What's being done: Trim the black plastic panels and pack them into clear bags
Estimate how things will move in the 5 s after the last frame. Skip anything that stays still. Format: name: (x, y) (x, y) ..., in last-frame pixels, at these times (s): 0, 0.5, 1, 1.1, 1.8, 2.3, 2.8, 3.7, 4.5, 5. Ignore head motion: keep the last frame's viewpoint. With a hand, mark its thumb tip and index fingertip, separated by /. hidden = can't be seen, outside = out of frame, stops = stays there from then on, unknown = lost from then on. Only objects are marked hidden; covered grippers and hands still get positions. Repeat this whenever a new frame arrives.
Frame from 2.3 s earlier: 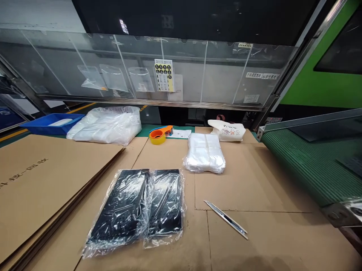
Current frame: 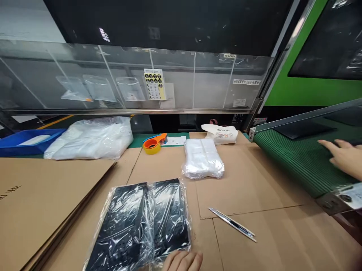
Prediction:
black slotted plastic panel: hidden hidden (207, 215) (210, 219) (226, 230) (222, 224) (216, 232) (253, 215) (255, 196) (227, 183)

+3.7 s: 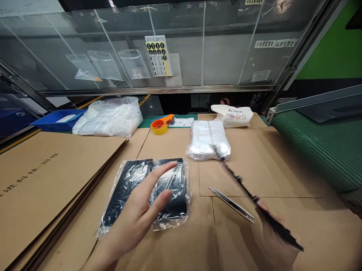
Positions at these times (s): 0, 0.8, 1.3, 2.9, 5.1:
black slotted plastic panel: (255, 199) (262, 183) (231, 166) (225, 166) (202, 201)
clear plastic bag: hidden (211, 139) (208, 138) (207, 139) (179, 175)
left hand: (173, 189)/(173, 165) (204, 147)/(202, 147) (205, 146)/(202, 145) (204, 135)/(203, 137) (193, 185)/(207, 172)
right hand: (261, 212)/(255, 205) (261, 214)/(260, 215) (239, 191)/(237, 188) (231, 188)/(230, 187) (212, 230)/(212, 233)

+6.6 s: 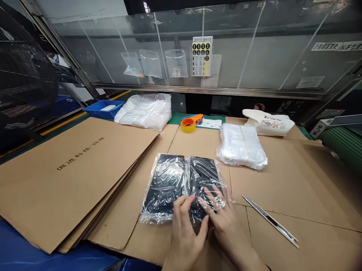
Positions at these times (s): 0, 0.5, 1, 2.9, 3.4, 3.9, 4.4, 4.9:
black slotted plastic panel: outside outside outside outside (331, 184) (236, 235) (233, 253) (233, 261)
silver utility knife: (271, 221) (271, 221) (271, 221) (271, 221) (271, 221) (271, 221) (274, 216) (263, 247)
left hand: (199, 213)/(192, 196) (180, 210)/(183, 219) (183, 221)/(184, 215) unknown
right hand: (213, 209)/(198, 198) (210, 212)/(194, 206) (220, 212)/(214, 201) outside unknown

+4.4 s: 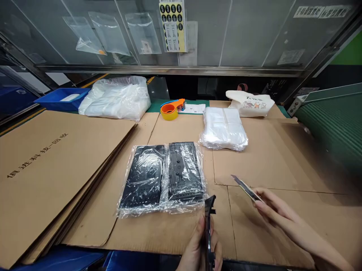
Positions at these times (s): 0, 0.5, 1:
silver utility knife: (250, 193) (234, 226) (231, 227)
left hand: (200, 216)/(210, 233) (201, 221)/(209, 246) (199, 224)/(207, 245)
right hand: (254, 203)/(247, 201) (255, 240)/(233, 210) (255, 242)/(232, 214)

